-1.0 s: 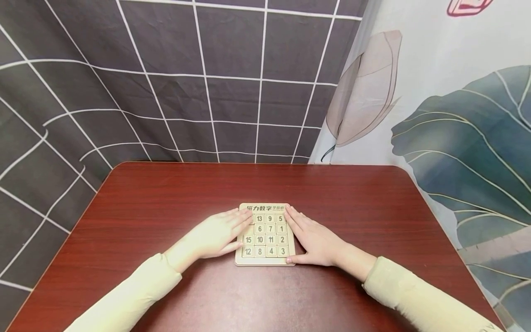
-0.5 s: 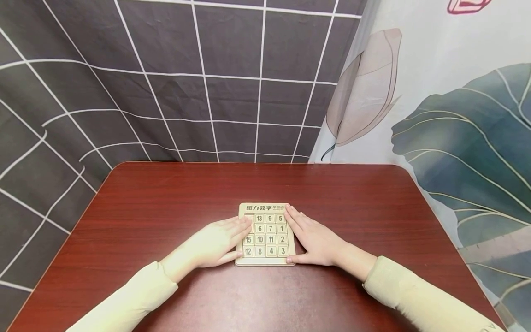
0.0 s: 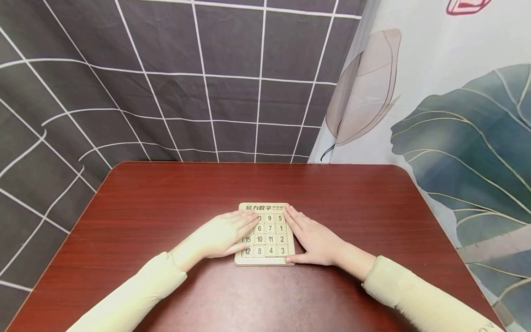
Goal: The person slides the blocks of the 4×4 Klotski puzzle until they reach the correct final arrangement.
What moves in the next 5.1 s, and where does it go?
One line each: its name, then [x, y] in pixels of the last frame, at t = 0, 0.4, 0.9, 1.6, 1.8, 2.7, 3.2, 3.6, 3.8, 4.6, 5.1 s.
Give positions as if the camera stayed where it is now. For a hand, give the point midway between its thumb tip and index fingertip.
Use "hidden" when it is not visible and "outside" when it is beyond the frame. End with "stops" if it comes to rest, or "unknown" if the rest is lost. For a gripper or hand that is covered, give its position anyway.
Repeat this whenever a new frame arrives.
wooden tile numbered 9: [270, 219] [270, 219] [270, 219] [262, 218] [259, 218] hidden hidden hidden hidden hidden [260, 216]
wooden tile numbered 5: [280, 219] [280, 219] [280, 219] [280, 219] [280, 219] [280, 219] [279, 218] [269, 218] stops
wooden tile numbered 1: [281, 229] [281, 229] [281, 229] [281, 229] [281, 229] [281, 229] [281, 229] [281, 229] [281, 229] [280, 219] [281, 217]
left hand: [256, 234] [255, 233] [256, 232] [263, 231] [259, 231] [276, 231] [279, 232] [268, 233] [272, 236] [278, 233] [278, 252]

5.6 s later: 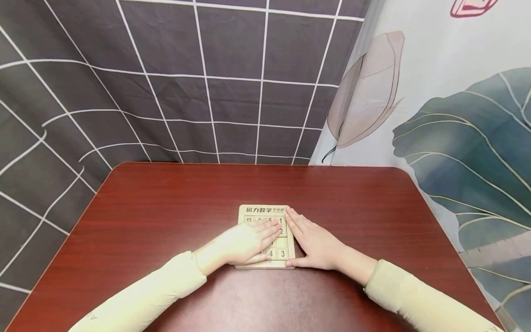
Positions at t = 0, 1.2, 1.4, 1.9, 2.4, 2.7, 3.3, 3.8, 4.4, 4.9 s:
wooden tile numbered 3: [283, 254] [283, 241] stops
wooden tile numbered 4: [271, 254] hidden hidden hidden [273, 250] [280, 251] stops
wooden tile numbered 8: hidden hidden hidden hidden hidden hidden [261, 250] [270, 250] stops
left hand: [279, 246] [281, 255] [282, 255] [281, 257] [267, 268] [275, 269] [262, 268] [265, 271] [249, 266] [247, 266]

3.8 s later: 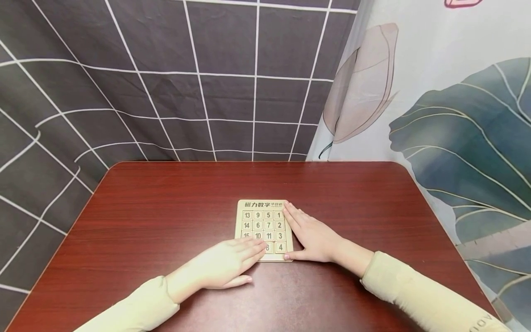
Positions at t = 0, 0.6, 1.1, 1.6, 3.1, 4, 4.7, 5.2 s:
wooden tile numbered 14: [247, 225] [247, 225] [247, 225] [247, 225] [247, 227] [246, 237] stops
wooden tile numbered 13: [247, 215] [247, 215] [247, 215] [247, 215] [247, 215] [246, 217] [247, 226] [246, 227]
wooden tile numbered 12: hidden [246, 248] [246, 248] [257, 248] stops
left hand: [262, 267] [246, 263] [244, 263] [254, 261] [245, 243] [247, 238] [244, 241] [249, 236]

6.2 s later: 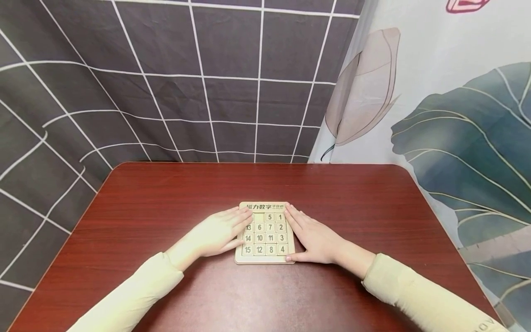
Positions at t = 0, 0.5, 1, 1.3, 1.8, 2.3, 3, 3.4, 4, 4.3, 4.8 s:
wooden tile numbered 3: [282, 238] [282, 238] [282, 238] [282, 238] [282, 238] [282, 238] [282, 238] [282, 238] [282, 229] stops
left hand: [252, 231] [270, 230] [260, 231] [271, 229] [278, 231] [273, 232] [282, 233] [280, 242] [279, 245] [279, 243] [279, 265]

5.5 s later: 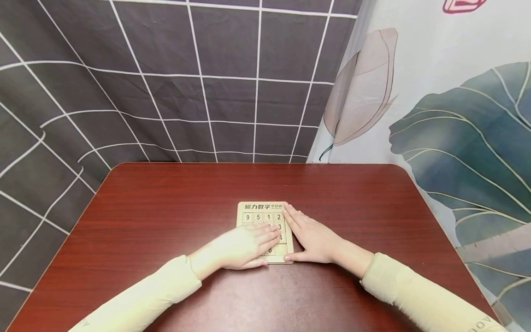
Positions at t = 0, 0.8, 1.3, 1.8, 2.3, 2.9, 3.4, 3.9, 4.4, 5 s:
wooden tile numbered 14: hidden [247, 237] [247, 237] [247, 237] [247, 237] [247, 237] [247, 238] [247, 242] [247, 249] [246, 250]
wooden tile numbered 8: [270, 250] [280, 249] stops
wooden tile numbered 12: hidden hidden [259, 250] [269, 249] stops
left hand: [277, 253] [276, 266] [262, 266] [267, 266] [254, 264] [250, 267] [246, 256] [244, 259] [244, 258] [246, 252]

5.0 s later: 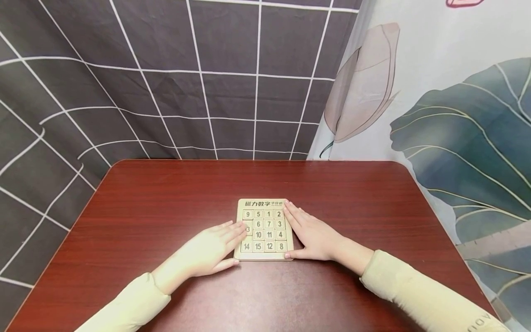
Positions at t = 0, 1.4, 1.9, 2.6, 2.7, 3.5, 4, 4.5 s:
wooden tile numbered 1: [269, 214] [269, 214] [269, 214] [269, 214] [269, 214] [258, 214] hidden hidden
left hand: [246, 249] [247, 239] [260, 228] [257, 228] [263, 227] [258, 228] [280, 228] [276, 229]

